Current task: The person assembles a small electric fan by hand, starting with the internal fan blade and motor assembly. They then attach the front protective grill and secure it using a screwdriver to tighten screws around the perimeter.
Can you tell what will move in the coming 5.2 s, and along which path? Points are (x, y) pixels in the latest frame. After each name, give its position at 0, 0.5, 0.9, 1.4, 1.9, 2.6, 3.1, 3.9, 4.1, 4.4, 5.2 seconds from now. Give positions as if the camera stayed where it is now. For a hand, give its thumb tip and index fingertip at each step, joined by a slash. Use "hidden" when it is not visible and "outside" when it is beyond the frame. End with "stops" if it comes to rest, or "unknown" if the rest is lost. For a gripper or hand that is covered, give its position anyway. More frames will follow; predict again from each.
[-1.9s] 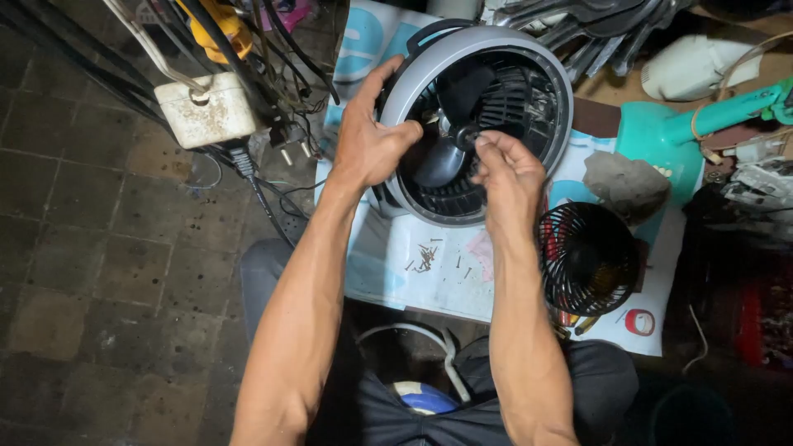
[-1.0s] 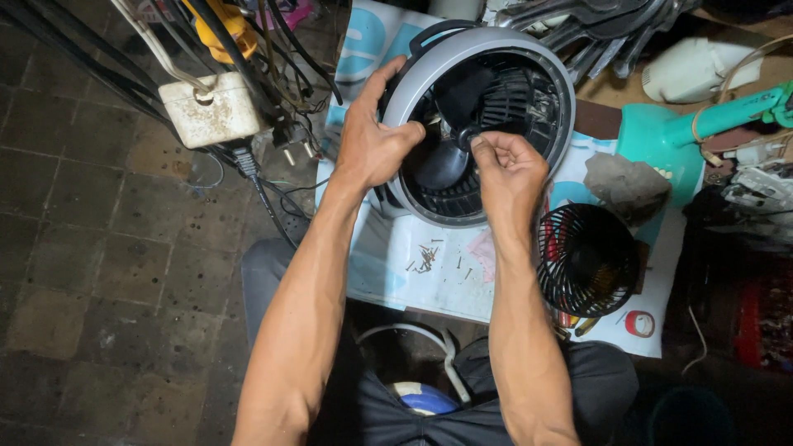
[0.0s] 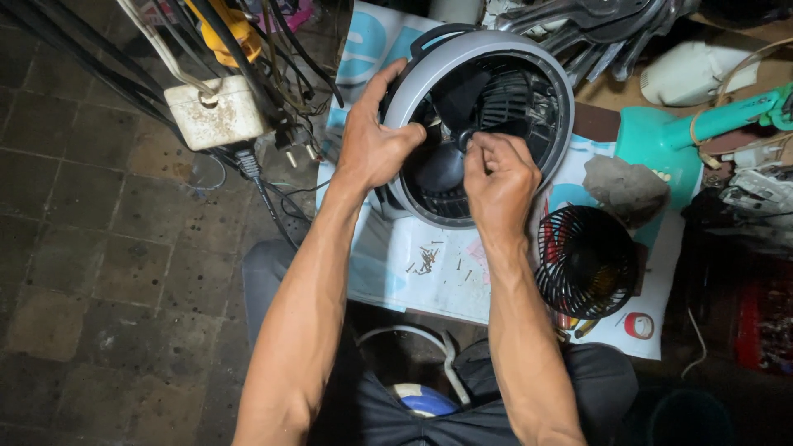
right hand: (475, 144)/(474, 134) (473, 143)/(470, 131) (472, 154)/(504, 126) (473, 147)/(474, 140) (481, 163)/(486, 148) (475, 150)/(467, 143) (478, 149)/(481, 152) (508, 180)/(495, 182) (522, 274)/(517, 273) (513, 343)/(515, 365) (563, 198)/(570, 197)

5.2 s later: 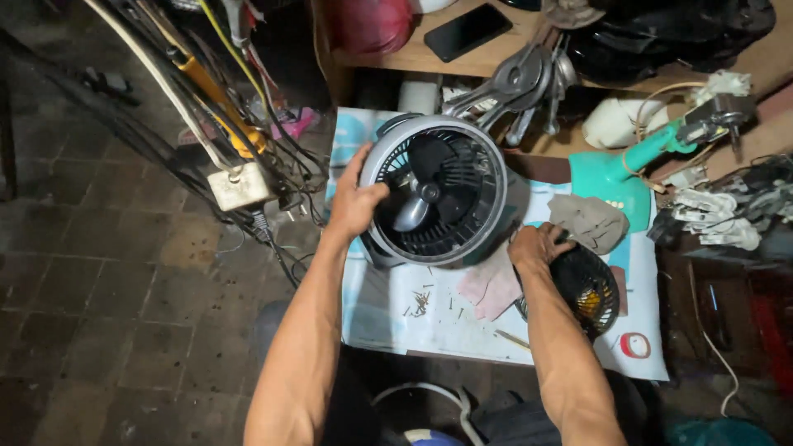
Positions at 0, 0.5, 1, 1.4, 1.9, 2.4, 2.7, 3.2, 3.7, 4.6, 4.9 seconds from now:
red-handled screwdriver: hidden hidden hidden (449, 210) hidden hidden hidden hidden (473, 222) (474, 223) (480, 228)
right hand: (526, 235)/(534, 233) (515, 221)/(526, 223) (524, 209)/(521, 192) (442, 211)/(431, 195) (439, 209)/(430, 196) (438, 207)/(433, 196) (441, 210)/(434, 198) (435, 209)/(432, 200) (442, 209)/(436, 201) (445, 207)/(436, 196) (440, 205)/(432, 196)

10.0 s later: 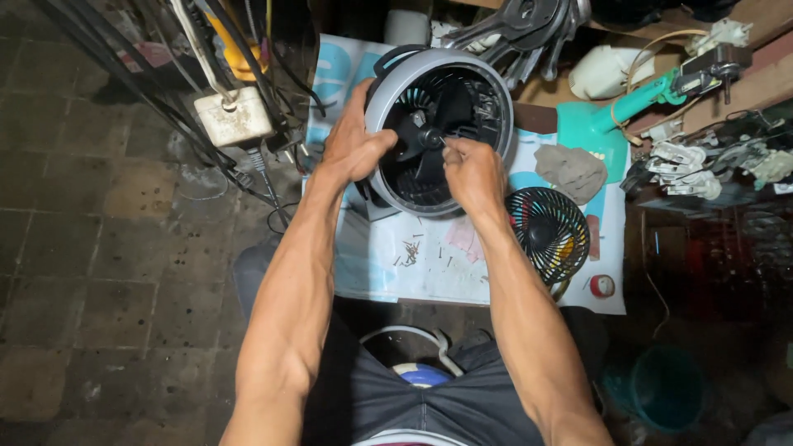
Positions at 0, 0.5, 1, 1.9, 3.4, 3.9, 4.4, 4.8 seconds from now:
red-handled screwdriver: hidden (481, 183) (483, 184) (465, 300) (470, 283) stops
left hand: (391, 141)/(370, 78) (391, 141)/(372, 77) (390, 141)/(370, 77) (395, 130)/(373, 75) (422, 208)/(376, 97) (420, 211)/(382, 100) (425, 199)/(385, 92) (417, 134)/(361, 87)
right hand: (450, 151)/(445, 141) (449, 149)/(441, 138) (452, 157)/(437, 144) (462, 262)/(462, 246) (459, 192)/(471, 186) (450, 194)/(451, 190) (573, 230)/(591, 234) (561, 256)/(577, 259)

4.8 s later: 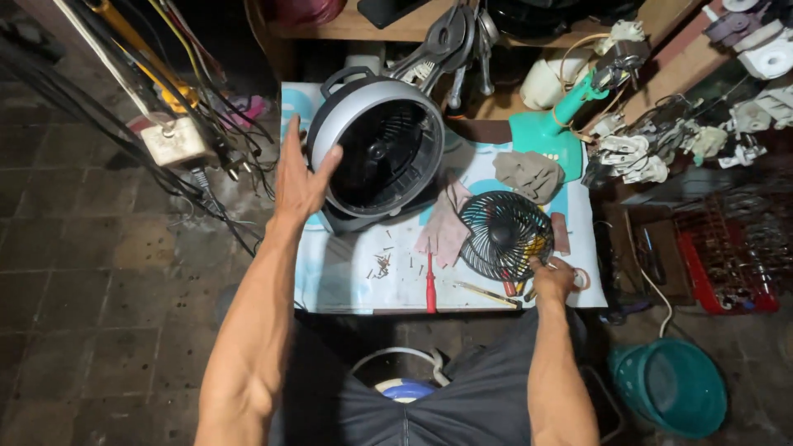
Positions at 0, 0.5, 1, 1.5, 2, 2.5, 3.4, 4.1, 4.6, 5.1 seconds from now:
round black fan grill: (504, 235) (509, 240) (541, 240) (520, 226) (425, 249) (425, 257) (406, 280) (408, 213) (399, 214) (392, 170)
left hand: (341, 146)/(295, 115) (343, 129)/(309, 107) (334, 119)/(309, 109) (319, 153)/(302, 133) (353, 262)/(361, 244) (353, 262)/(355, 241) (380, 263)/(369, 231) (363, 207)/(360, 183) (389, 192)/(397, 153) (365, 133)/(346, 114)
right hand: (533, 256)/(551, 258) (533, 268)/(551, 266) (578, 266)/(595, 260) (581, 239)/(592, 232) (515, 223)/(503, 204) (511, 246)/(510, 230) (457, 257)/(459, 234) (436, 226)/(454, 206) (435, 219)/(451, 195) (436, 179)/(454, 157)

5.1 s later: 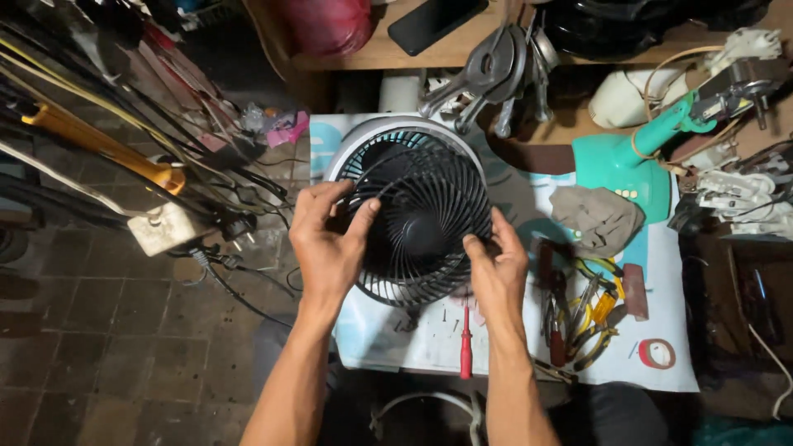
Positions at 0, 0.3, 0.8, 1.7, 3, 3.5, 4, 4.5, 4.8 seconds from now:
round black fan grill: (416, 227) (420, 219) (413, 208) (410, 202) (411, 207) (415, 208) (409, 209) (404, 203) (402, 205)
left hand: (374, 203)/(350, 183) (368, 197)/(349, 177) (361, 192)/(340, 178) (339, 187)/(325, 177) (353, 188)/(333, 166) (358, 213)/(340, 189) (356, 193)/(334, 169) (358, 181)/(330, 152) (359, 176)/(319, 151)
right hand: (469, 239)/(494, 210) (477, 237)/(502, 208) (479, 221)/(497, 194) (480, 210)/(491, 184) (465, 204)/(490, 186) (479, 201)/(494, 183) (472, 198)/(489, 182) (467, 191)/(489, 178) (462, 193)/(485, 175)

